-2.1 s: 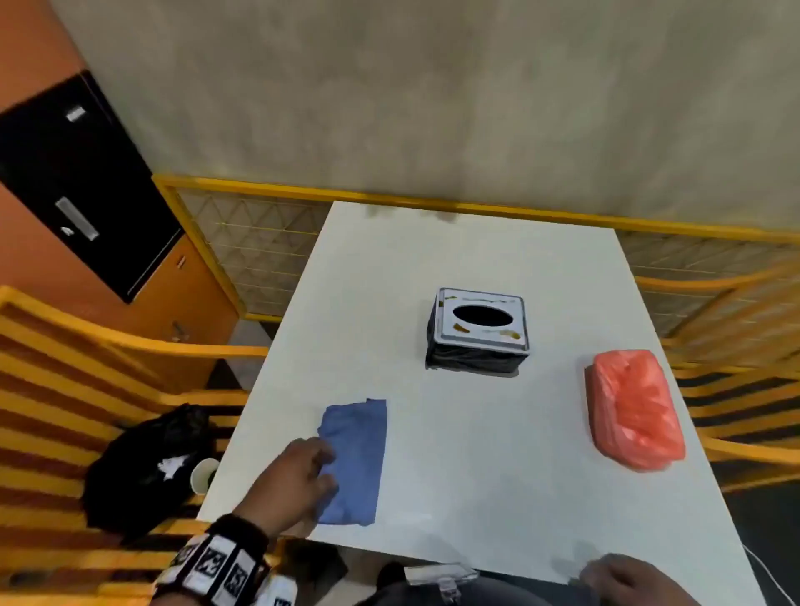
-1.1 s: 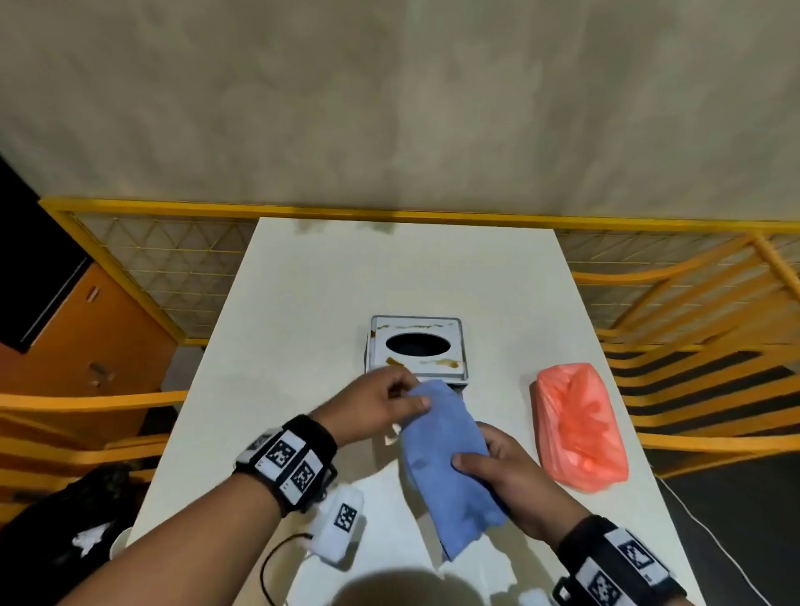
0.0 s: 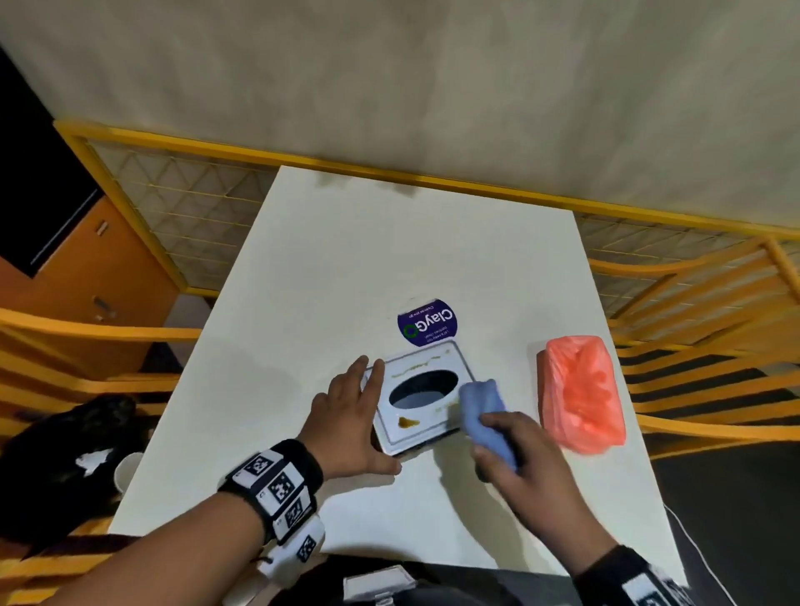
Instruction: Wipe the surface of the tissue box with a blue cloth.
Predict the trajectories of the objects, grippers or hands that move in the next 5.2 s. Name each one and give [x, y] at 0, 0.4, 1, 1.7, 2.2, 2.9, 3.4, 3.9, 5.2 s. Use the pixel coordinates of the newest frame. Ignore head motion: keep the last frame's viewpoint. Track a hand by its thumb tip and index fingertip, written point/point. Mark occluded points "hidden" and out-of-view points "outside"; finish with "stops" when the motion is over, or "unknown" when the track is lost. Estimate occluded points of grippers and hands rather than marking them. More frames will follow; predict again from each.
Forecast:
blue cloth: [484, 419] [400, 423] [408, 414] [476, 349] [452, 378] [510, 434] [460, 417] [482, 387] [445, 394]
black tissue box with white lid: [422, 397] [435, 383] [439, 378] [433, 389] [436, 389] [439, 401] [431, 420] [424, 428] [413, 390]
left hand: [400, 469]/[378, 362] [413, 452]/[384, 370] [421, 435]/[387, 367] [423, 452]/[388, 363] [422, 452]/[391, 361] [431, 454]/[416, 351] [401, 459]/[421, 363] [383, 448]/[425, 365] [401, 451]/[391, 417]
right hand: [479, 449]/[482, 427] [395, 448]/[405, 458] [410, 436]/[407, 439] [482, 378]/[481, 374] [457, 404]/[453, 398] [519, 397]/[506, 389] [463, 445]/[454, 425] [483, 373]/[479, 383] [442, 367]/[435, 361]

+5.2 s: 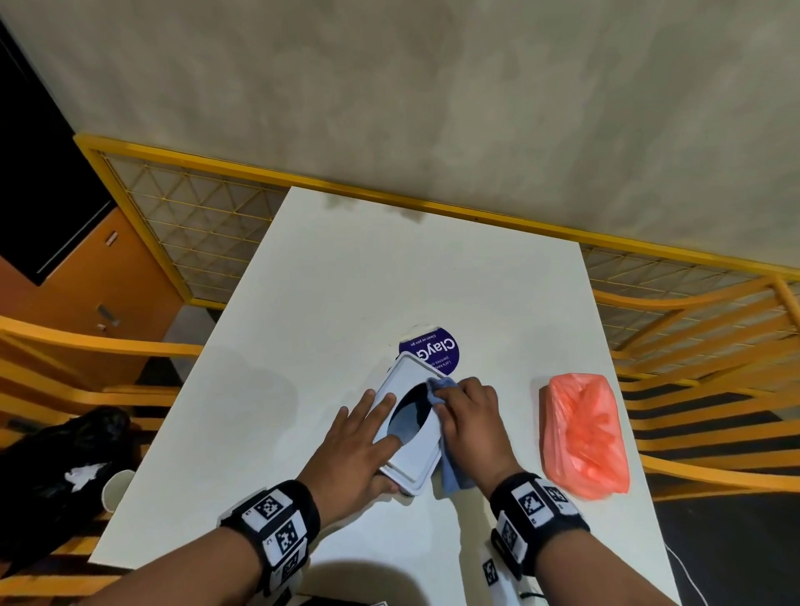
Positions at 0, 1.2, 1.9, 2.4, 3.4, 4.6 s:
blue cloth: [444, 431] [471, 502] [451, 485] [465, 511] [471, 536] [471, 505]
black tissue box with white lid: [411, 422] [396, 442] [397, 444] [395, 441] [396, 444] [388, 445]
left hand: [396, 490]/[388, 452] [365, 487]/[407, 416] [359, 499]/[402, 423] [360, 498]/[403, 422] [357, 504]/[402, 429] [335, 466]/[392, 444]
right hand: [442, 403]/[435, 396] [457, 451]/[452, 427] [443, 484]/[434, 466] [449, 435]/[439, 442] [452, 470]/[444, 475] [454, 438]/[448, 443]

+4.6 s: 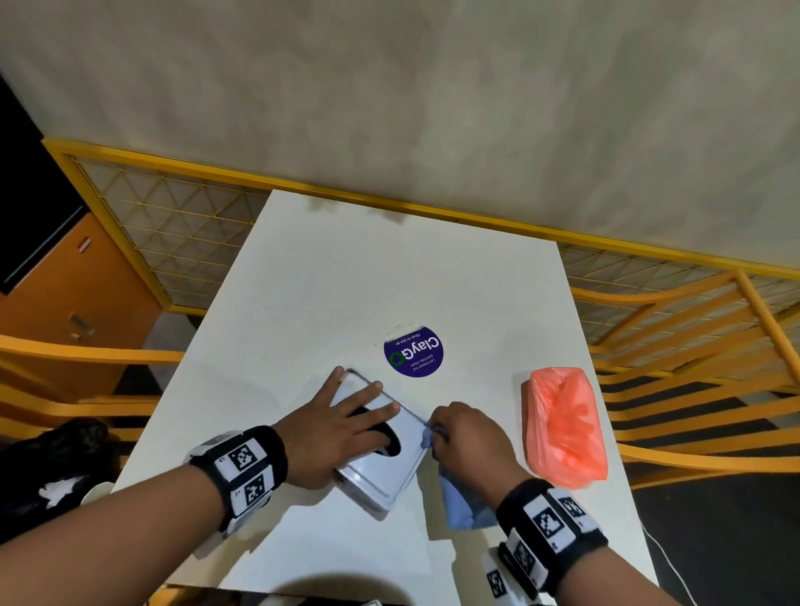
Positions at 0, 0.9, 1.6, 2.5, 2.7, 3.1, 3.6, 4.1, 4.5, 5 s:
blue cloth: [458, 497] [421, 480] [417, 454] [436, 517] [422, 463] [450, 543] [420, 467] [414, 465] [438, 543] [477, 496]
black tissue box with white lid: [375, 442] [359, 462] [360, 463] [348, 447] [347, 448] [349, 450] [349, 450] [349, 451] [353, 448] [356, 451]
left hand: [323, 465]/[379, 441] [385, 518]/[386, 406] [378, 528]/[376, 411] [345, 515]/[362, 457] [343, 521]/[360, 461] [349, 507]/[362, 450] [348, 500]/[364, 447] [348, 514]/[363, 458] [354, 504]/[367, 450] [379, 463]/[371, 417]
right hand: [439, 433]/[434, 438] [401, 416]/[399, 420] [405, 395]/[399, 399] [419, 446]/[416, 457] [405, 400]/[403, 407] [426, 472]/[415, 481] [406, 400]/[407, 410] [409, 404]/[407, 411] [422, 468]/[420, 477] [480, 447]/[470, 426]

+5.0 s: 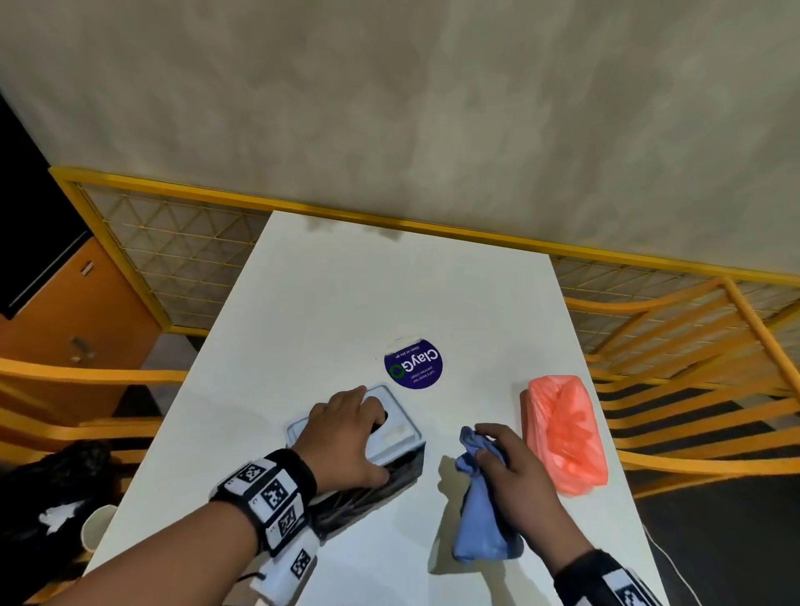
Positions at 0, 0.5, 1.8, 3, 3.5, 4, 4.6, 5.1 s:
blue cloth: [480, 502] [494, 503] [418, 386] [395, 422] [344, 426] [452, 388] [418, 387] [368, 409]
black tissue box with white lid: [360, 462] [374, 461] [376, 458] [378, 433] [404, 407] [396, 422] [387, 427] [405, 412]
left hand: [383, 474]/[374, 429] [380, 426]/[358, 424] [373, 414]/[355, 440] [391, 481]/[354, 409] [376, 455]/[366, 433] [395, 481]/[354, 406] [395, 487]/[351, 413] [383, 467]/[349, 406]
right hand: [482, 454]/[471, 434] [500, 452]/[493, 441] [430, 372]/[441, 351] [409, 413]/[390, 399] [364, 462]/[343, 435] [468, 380]/[450, 358] [435, 418]/[416, 385] [377, 455]/[361, 423]

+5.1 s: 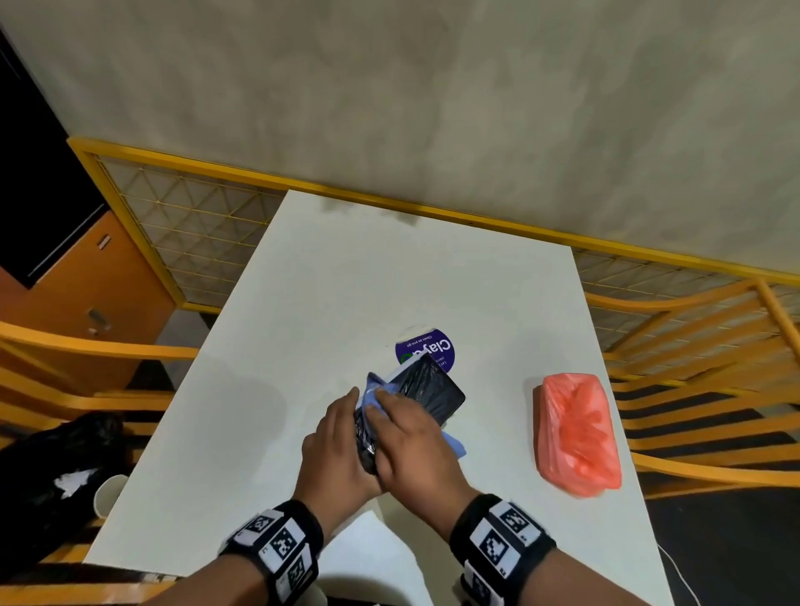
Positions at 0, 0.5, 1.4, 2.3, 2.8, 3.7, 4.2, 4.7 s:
blue cloth: [378, 397] [437, 363] [415, 374] [410, 377] [454, 341] [480, 398] [473, 493] [530, 481]
black tissue box with white lid: [415, 402] [402, 414] [402, 420] [398, 420] [408, 412] [410, 418] [442, 415] [446, 397]
left hand: [390, 458]/[358, 393] [411, 483]/[360, 398] [411, 477]/[369, 407] [413, 480]/[369, 408] [412, 481]/[370, 407] [406, 483]/[367, 404] [478, 430]/[432, 343] [438, 449]/[402, 351]
right hand: [385, 445]/[369, 411] [451, 383]/[437, 356] [419, 424]/[402, 389] [427, 408]/[410, 389] [470, 365]/[455, 346] [492, 374]/[480, 365] [478, 454]/[474, 450] [537, 441]/[529, 425]

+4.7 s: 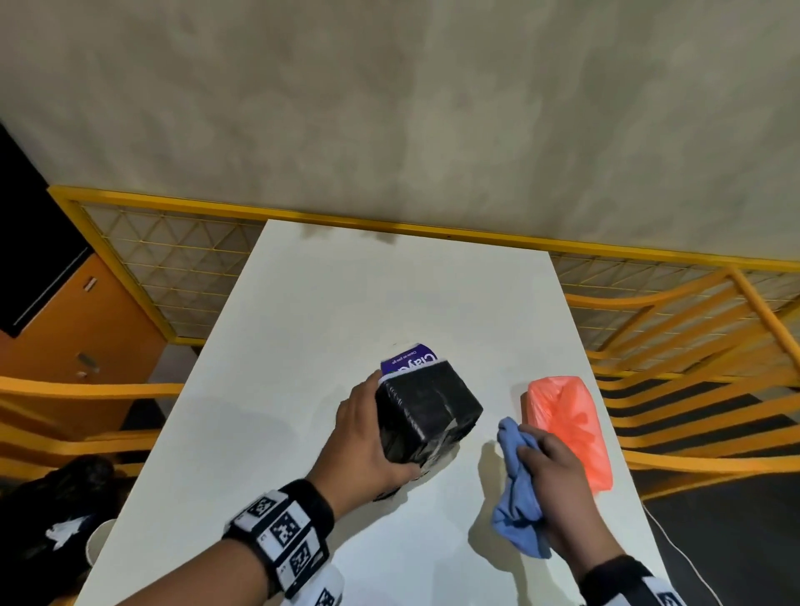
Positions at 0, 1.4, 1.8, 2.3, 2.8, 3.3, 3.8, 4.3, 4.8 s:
blue cloth: [516, 490] [378, 390] [442, 347] [403, 418] [412, 385] [402, 420] [440, 374] [395, 410] [409, 357]
black tissue box with white lid: [426, 412] [388, 441] [409, 424] [414, 412] [404, 421] [418, 406] [411, 403] [411, 402] [399, 413]
left hand: [422, 466]/[380, 370] [415, 473]/[386, 403] [419, 473]/[375, 398] [415, 451]/[390, 399] [417, 437]/[385, 389] [412, 437]/[387, 384] [417, 425]/[381, 379] [416, 462]/[369, 389] [416, 460]/[367, 390]
right hand: [521, 449]/[512, 433] [400, 410]/[383, 390] [456, 359]/[444, 349] [427, 447]/[409, 422] [435, 405]/[416, 388] [430, 444]/[410, 420] [455, 362]/[443, 352] [418, 441]/[399, 422] [429, 371]/[420, 362]

